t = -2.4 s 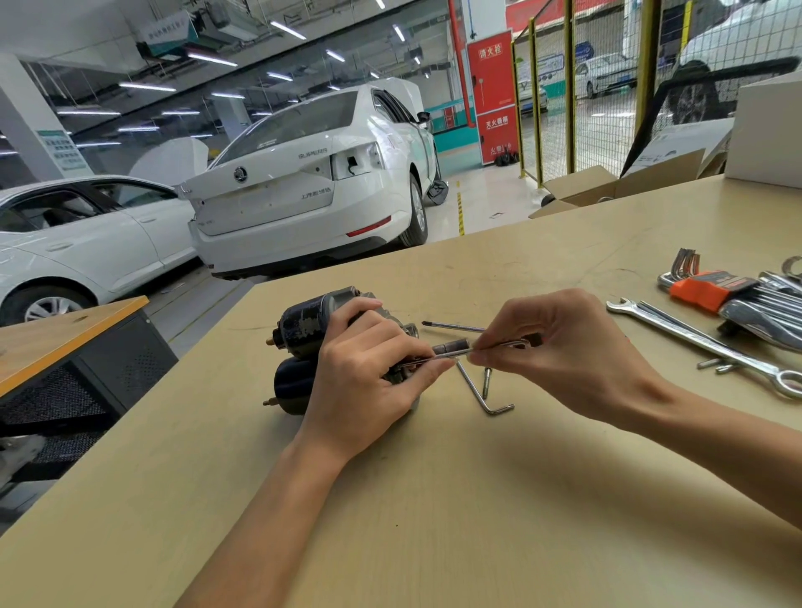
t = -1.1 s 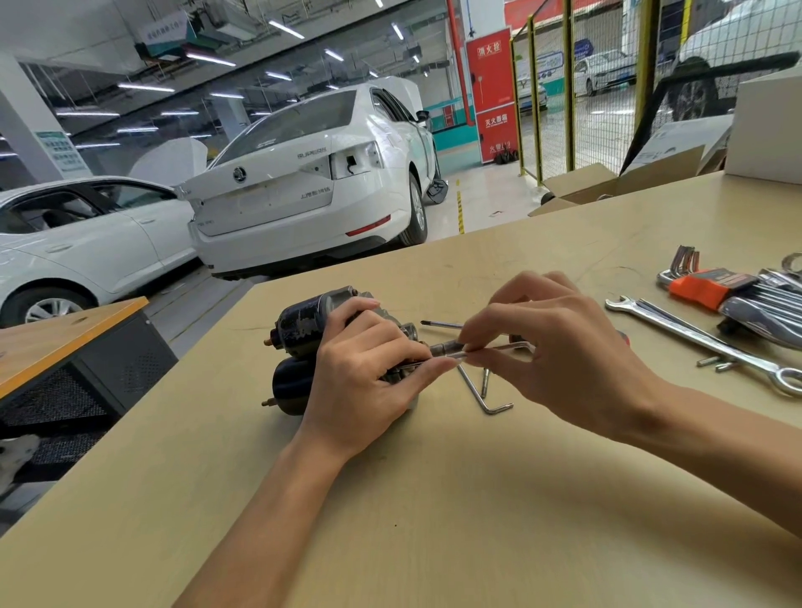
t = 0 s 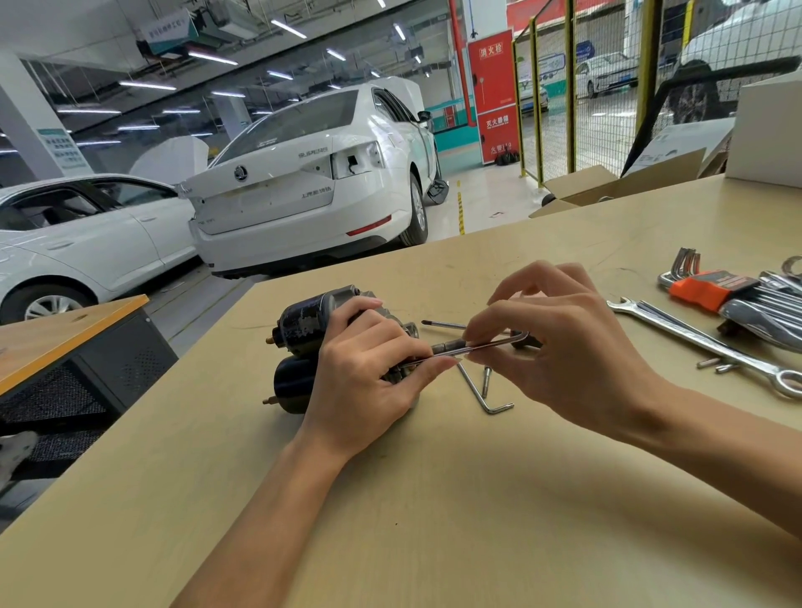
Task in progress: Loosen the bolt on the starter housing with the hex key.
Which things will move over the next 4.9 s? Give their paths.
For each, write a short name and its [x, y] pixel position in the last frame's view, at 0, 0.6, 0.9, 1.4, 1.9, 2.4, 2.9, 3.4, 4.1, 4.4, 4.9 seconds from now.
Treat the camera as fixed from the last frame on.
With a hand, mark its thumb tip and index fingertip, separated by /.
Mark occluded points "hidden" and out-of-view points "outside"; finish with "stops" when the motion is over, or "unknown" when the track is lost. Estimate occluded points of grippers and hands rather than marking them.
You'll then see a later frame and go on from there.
right hand: [468, 363]/[469, 343] [464, 349]/[456, 336] [466, 361]/[444, 341] [484, 360]/[448, 340] [476, 345]/[461, 329] [480, 341]/[464, 335] [481, 341]/[459, 332] [485, 343]/[463, 332] [475, 349]/[462, 338] [465, 355]/[461, 337] [471, 353]/[454, 340]

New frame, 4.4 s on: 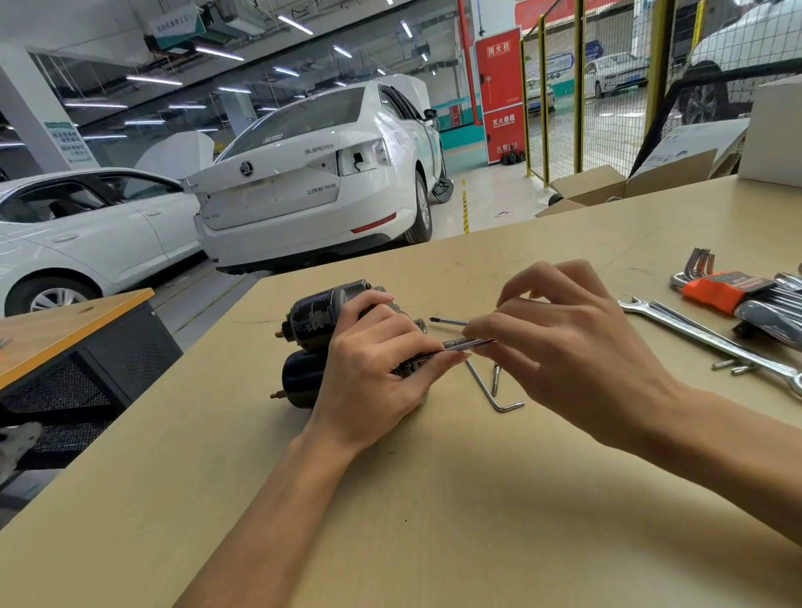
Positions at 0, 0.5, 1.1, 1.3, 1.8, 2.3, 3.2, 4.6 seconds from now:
right hand: [477, 352]/[474, 333] [482, 350]/[466, 336] [496, 357]/[463, 336] [492, 357]/[465, 340] [495, 355]/[468, 340] [488, 361]/[461, 337] [491, 351]/[468, 335] [483, 369]/[452, 335]

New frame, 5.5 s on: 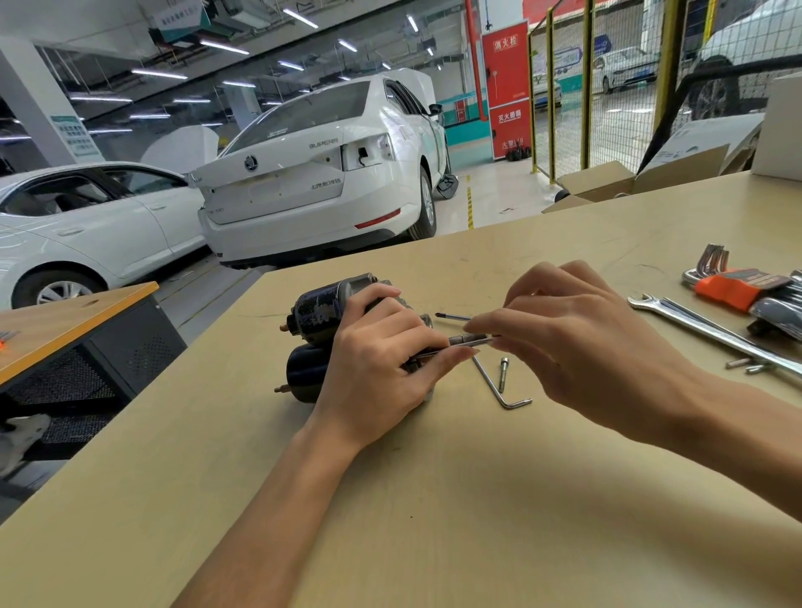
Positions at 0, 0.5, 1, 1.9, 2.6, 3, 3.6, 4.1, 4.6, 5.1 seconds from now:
right hand: [495, 346]/[472, 328] [496, 345]/[484, 318] [494, 344]/[491, 329] [500, 362]/[471, 337] [506, 351]/[476, 328] [495, 349]/[482, 329] [503, 363]/[479, 345] [495, 357]/[480, 343] [486, 348]/[479, 334] [512, 357]/[478, 343]

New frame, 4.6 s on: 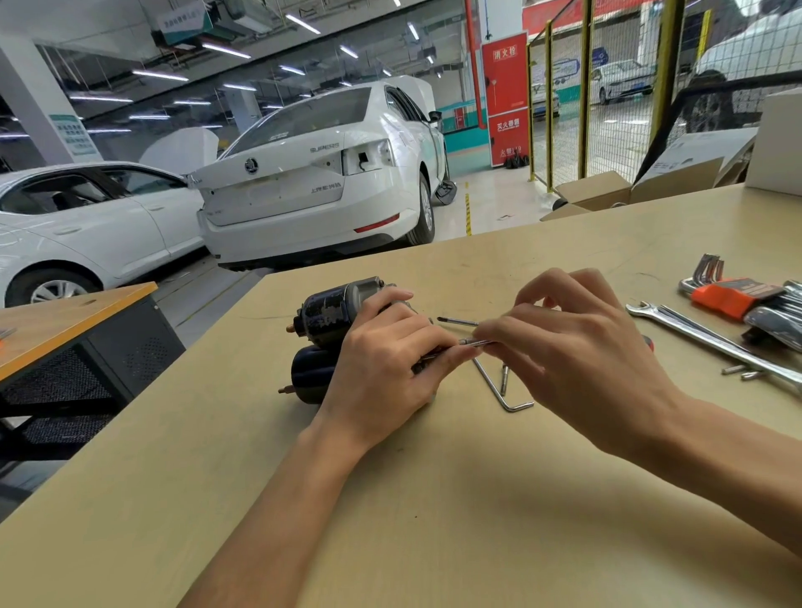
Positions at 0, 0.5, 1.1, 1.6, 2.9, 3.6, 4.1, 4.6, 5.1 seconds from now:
right hand: [489, 352]/[484, 338] [515, 361]/[482, 347] [508, 356]/[491, 338] [521, 354]/[492, 341] [500, 364]/[482, 340] [497, 358]/[486, 333] [491, 359]/[489, 339] [499, 368]/[478, 349] [493, 366]/[485, 347]

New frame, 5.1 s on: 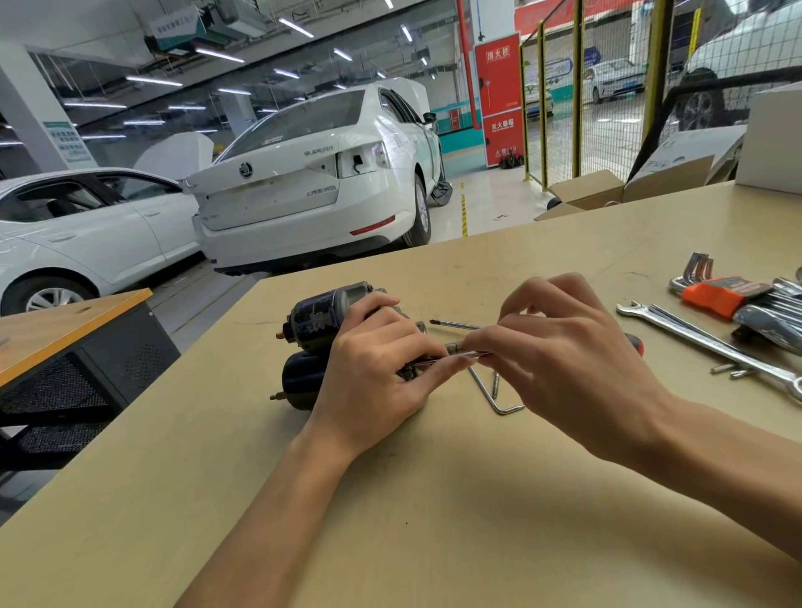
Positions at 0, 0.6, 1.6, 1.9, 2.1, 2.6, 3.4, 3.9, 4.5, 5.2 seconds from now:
right hand: [482, 368]/[473, 349] [490, 366]/[462, 337] [481, 355]/[464, 310] [480, 359]/[473, 323] [480, 360]/[476, 328] [495, 359]/[480, 338] [485, 362]/[465, 334] [476, 364]/[474, 341] [480, 363]/[467, 342] [498, 378]/[455, 328]

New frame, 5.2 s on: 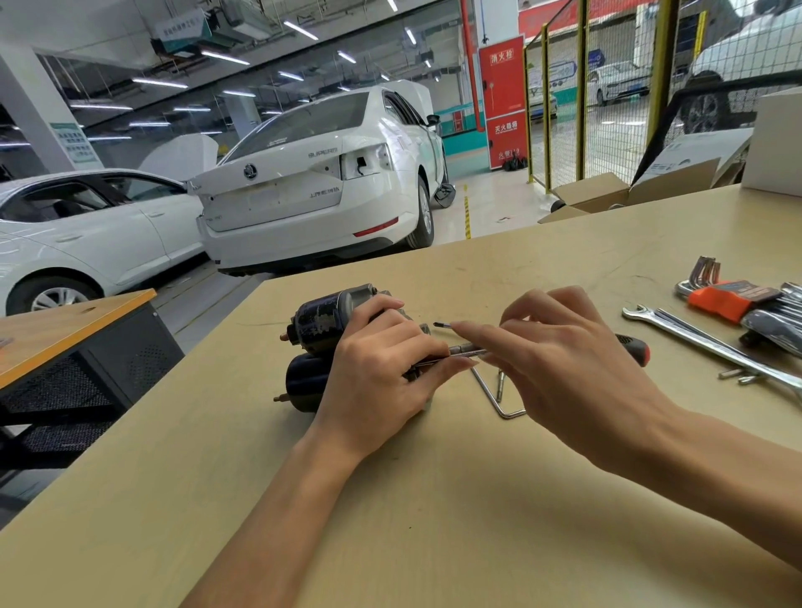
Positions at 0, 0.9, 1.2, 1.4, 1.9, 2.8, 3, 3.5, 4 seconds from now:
right hand: [502, 382]/[459, 332] [484, 371]/[468, 349] [497, 374]/[457, 353] [494, 372]/[462, 351] [482, 370]/[481, 339] [480, 379]/[483, 352] [489, 380]/[472, 348] [486, 369]/[476, 341] [484, 370]/[462, 352]

